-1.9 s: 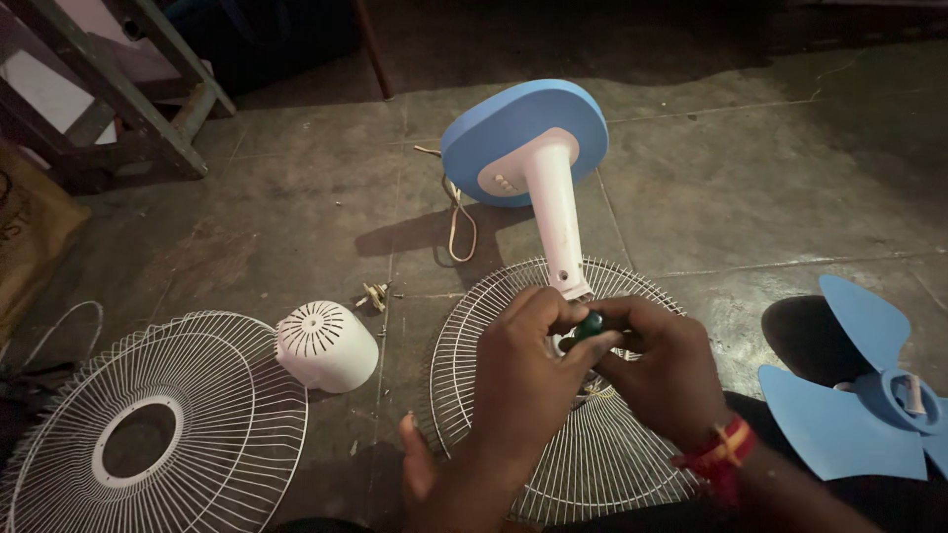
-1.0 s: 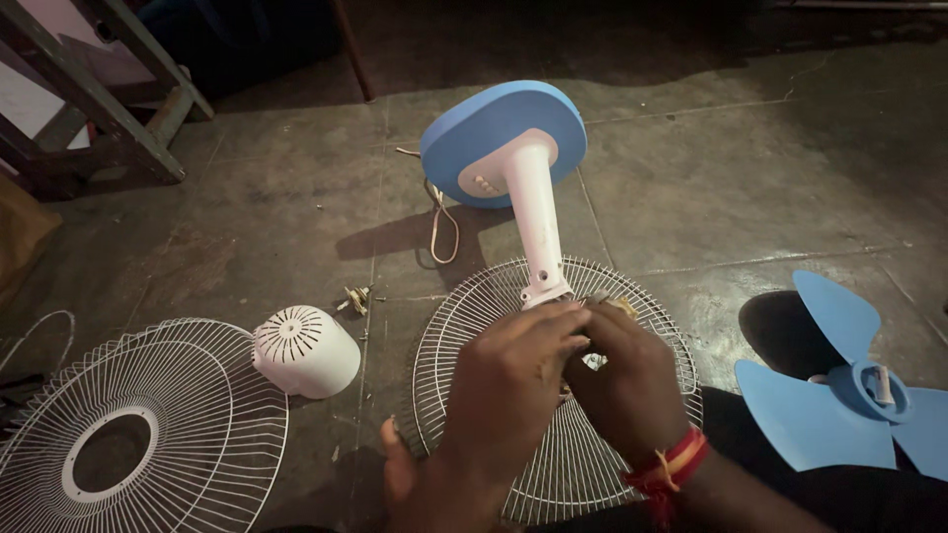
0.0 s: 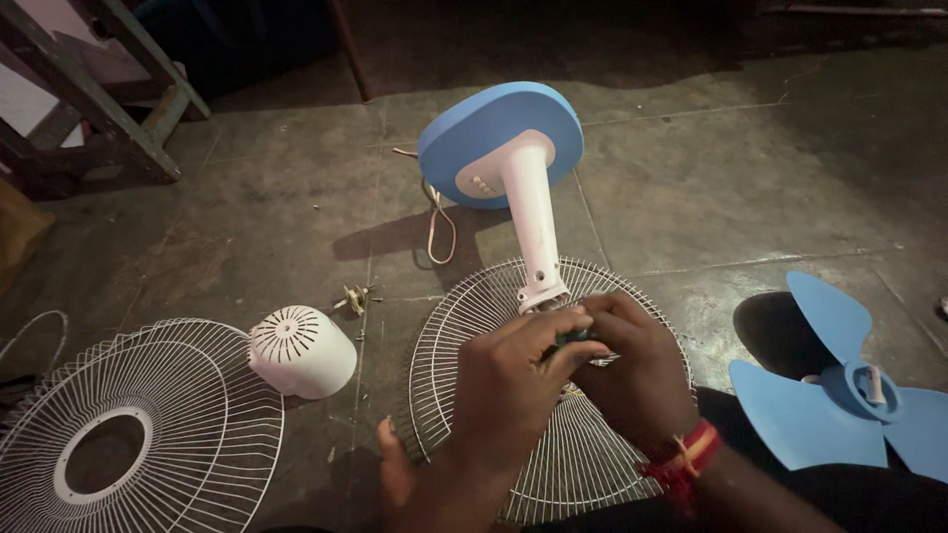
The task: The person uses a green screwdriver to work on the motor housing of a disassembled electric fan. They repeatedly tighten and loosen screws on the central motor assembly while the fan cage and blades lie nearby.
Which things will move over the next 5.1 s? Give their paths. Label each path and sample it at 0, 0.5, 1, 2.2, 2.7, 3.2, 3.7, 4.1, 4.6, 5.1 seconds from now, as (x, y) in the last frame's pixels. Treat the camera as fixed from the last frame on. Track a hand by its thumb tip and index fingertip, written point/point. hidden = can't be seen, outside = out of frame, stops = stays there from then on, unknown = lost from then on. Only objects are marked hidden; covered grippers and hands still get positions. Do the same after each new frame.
green screwdriver: (567, 339) (570, 336) hidden hidden (569, 345) (563, 350) (565, 350) (564, 336) (562, 318) (561, 300)
left hand: (601, 352)/(586, 315) (592, 336)/(583, 309) (587, 348)/(591, 317) (560, 353)/(603, 317) (596, 352)/(591, 315) (589, 354)/(561, 332) (551, 289)/(542, 329) (567, 232)/(558, 203) (580, 272)/(578, 249) (540, 232)/(533, 199)
right hand: (562, 359)/(569, 319) (572, 348)/(574, 312) (574, 359)/(552, 337) (574, 363)/(558, 347) (568, 367)/(565, 336) (550, 376)/(568, 273) (606, 282)/(574, 292) (584, 301)/(579, 247) (659, 240)/(614, 199) (651, 258)/(576, 224)

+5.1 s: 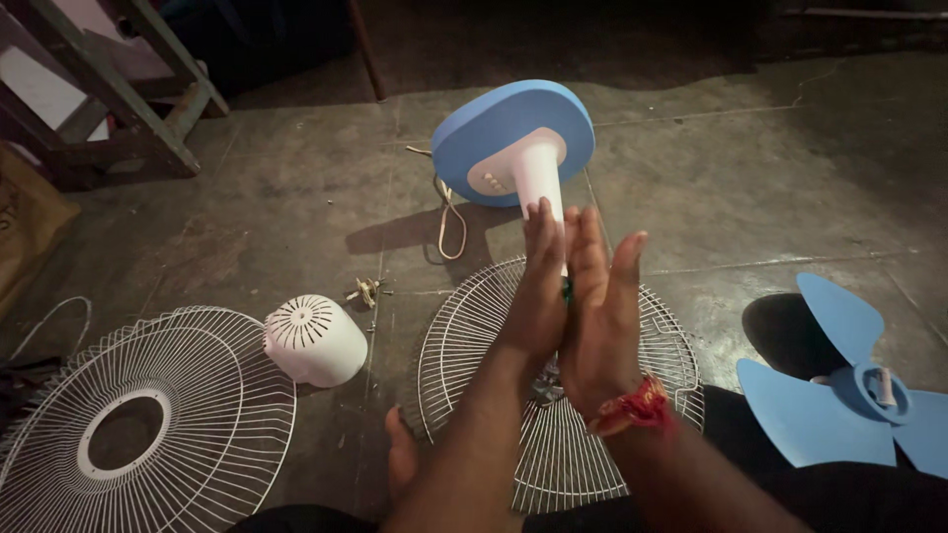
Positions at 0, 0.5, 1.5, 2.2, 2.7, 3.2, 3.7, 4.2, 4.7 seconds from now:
green screwdriver: (566, 290) (578, 310) hidden (635, 290) (644, 286) stops
left hand: (548, 224)/(539, 192) (566, 283)/(592, 263) (592, 304)/(604, 270) (542, 348)/(533, 340) (549, 375)/(542, 371) (562, 373)/(543, 366) (560, 368)/(547, 368) (551, 377)/(544, 369) (558, 374)/(546, 374)
right hand: (655, 249)/(581, 217) (666, 215)/(603, 170) (676, 254)/(588, 197) (623, 297)/(603, 306) (636, 287)/(618, 301) stops

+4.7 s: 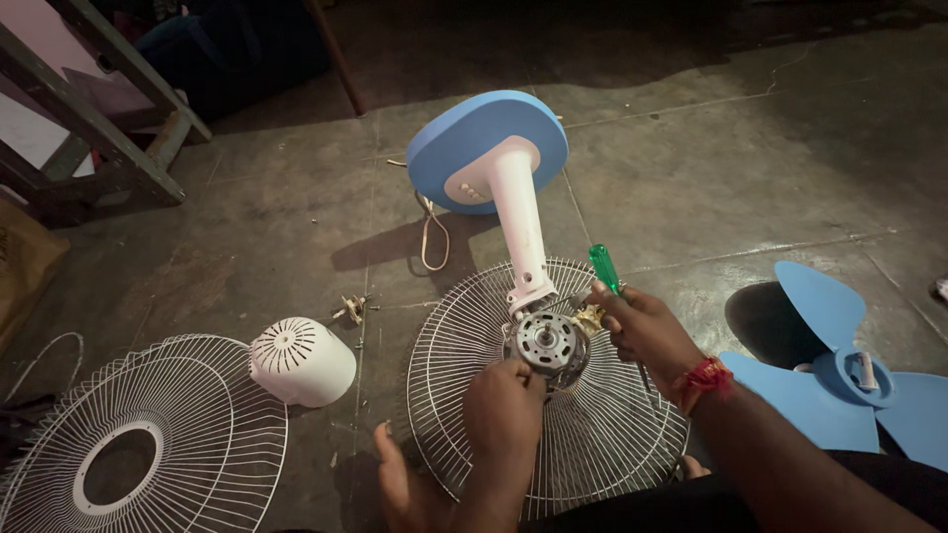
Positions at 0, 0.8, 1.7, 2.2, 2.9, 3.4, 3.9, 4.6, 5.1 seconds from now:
right hand: (600, 288)/(587, 310) (603, 286)/(588, 307) (593, 293)/(579, 310) (592, 293)/(580, 310) (594, 290)/(585, 311) (599, 286)/(588, 307) (579, 302)/(583, 313) stops

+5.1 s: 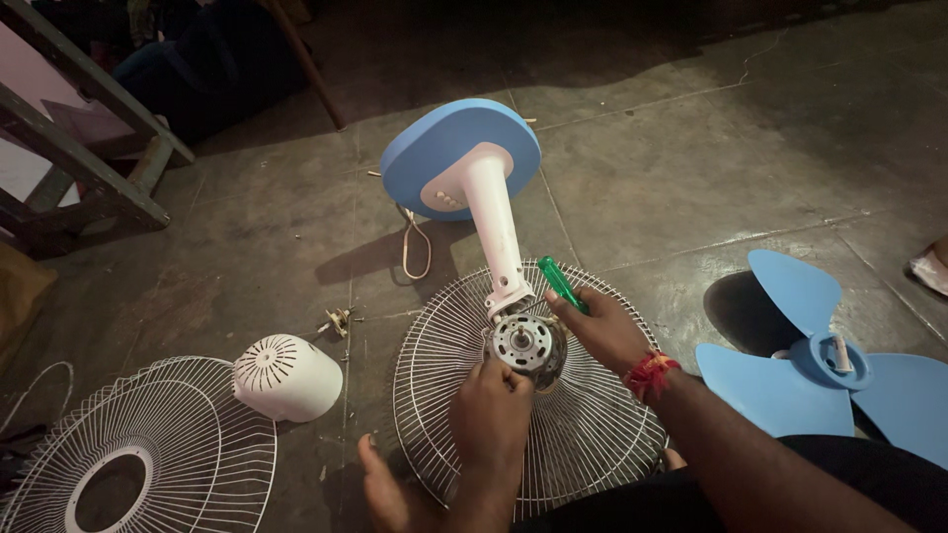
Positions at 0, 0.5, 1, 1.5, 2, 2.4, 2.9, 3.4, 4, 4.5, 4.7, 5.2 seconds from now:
green screwdriver: (567, 290) (563, 293) (555, 298) (520, 351) (521, 343) (632, 242) (669, 314) (681, 328) (679, 319) (657, 277) (588, 290) (589, 289)
long dark screw: hidden hidden (489, 346) (470, 369) (469, 361) hidden hidden hidden hidden (627, 336) stops
left hand: (513, 376)/(504, 380) (516, 378)/(496, 363) (489, 353)/(491, 344) (491, 376)/(494, 365) (496, 370)/(502, 362) (493, 362)/(501, 355) (493, 367)/(499, 361) (495, 367)/(501, 362) (494, 367)/(498, 364) (483, 358)/(475, 351) (525, 357)/(483, 312) (547, 362)/(501, 313)
right hand: (551, 296)/(561, 319) (548, 298)/(563, 323) (540, 315)/(545, 328) (514, 377)/(515, 373) (518, 371)/(512, 363) (623, 265)/(618, 271) (675, 334)/(688, 332) (682, 348)/(701, 343) (675, 338)/(697, 336) (644, 294)/(673, 311) (575, 302)/(597, 314) (583, 303)/(599, 308)

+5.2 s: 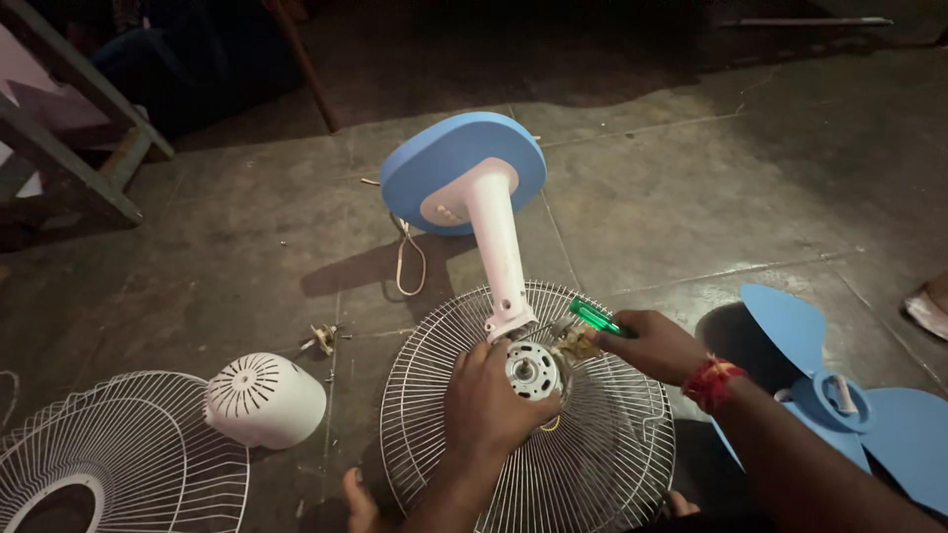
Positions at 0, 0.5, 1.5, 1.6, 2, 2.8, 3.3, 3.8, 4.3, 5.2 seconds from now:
green screwdriver: (598, 320) (590, 315) (571, 361) (562, 358) hidden hidden hidden hidden (517, 382) (541, 361)
blue and white fan body with motor and rear cage: (510, 314) (523, 318) (509, 328) (503, 324) (492, 328) stops
left hand: (555, 402)/(506, 344) (523, 418)/(506, 344) (499, 431)/(481, 429) (495, 428)/(476, 428) (503, 402)/(489, 382) (536, 402)/(539, 395) (540, 407)/(537, 399) (536, 397)/(536, 388) (531, 385)/(526, 370) (530, 407)/(527, 391)
right hand: (592, 336)/(606, 340) (576, 329)/(569, 301) (585, 329)/(568, 378) (581, 330)/(565, 382) (521, 366)/(537, 385) (511, 364)/(519, 378) (479, 361)/(516, 389) (452, 337)/(490, 369) (484, 290)/(502, 323) (571, 245)/(579, 308)

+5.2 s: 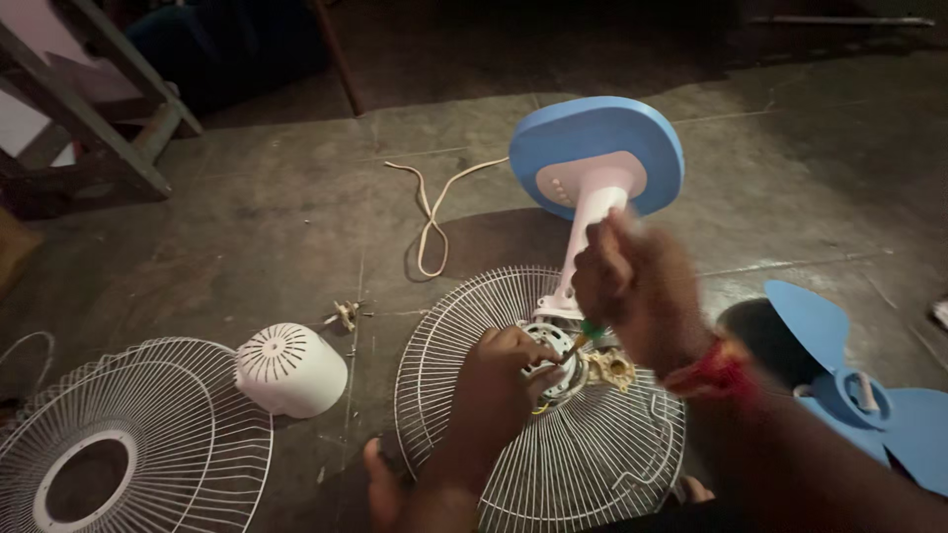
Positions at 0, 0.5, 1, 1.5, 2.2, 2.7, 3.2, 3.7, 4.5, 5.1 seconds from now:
green screwdriver: (590, 329) hidden hidden hidden hidden (635, 363) (598, 359) (577, 352) (578, 359) hidden
blue and white fan body with motor and rear cage: (561, 302) (574, 303) (584, 298) (577, 301) (590, 298) (584, 298) (562, 305) (548, 298) (552, 293) (551, 280)
left hand: (563, 381)/(559, 365) (572, 387)/(564, 388) (554, 399)/(561, 378) (567, 397)/(572, 367) (549, 393)/(564, 372) (561, 440)/(545, 408) (543, 399)/(542, 412) (540, 397)/(545, 407) (527, 399)/(511, 418) (559, 354)/(555, 335)
right hand: (625, 215)/(629, 278) (642, 282)/(660, 329) (624, 292)/(646, 327) (618, 299)/(638, 327) (605, 313)/(619, 329) (644, 284)/(630, 313) (634, 280)/(614, 325) (610, 277)/(600, 327) (597, 284)/(587, 331) (576, 273)/(559, 319)

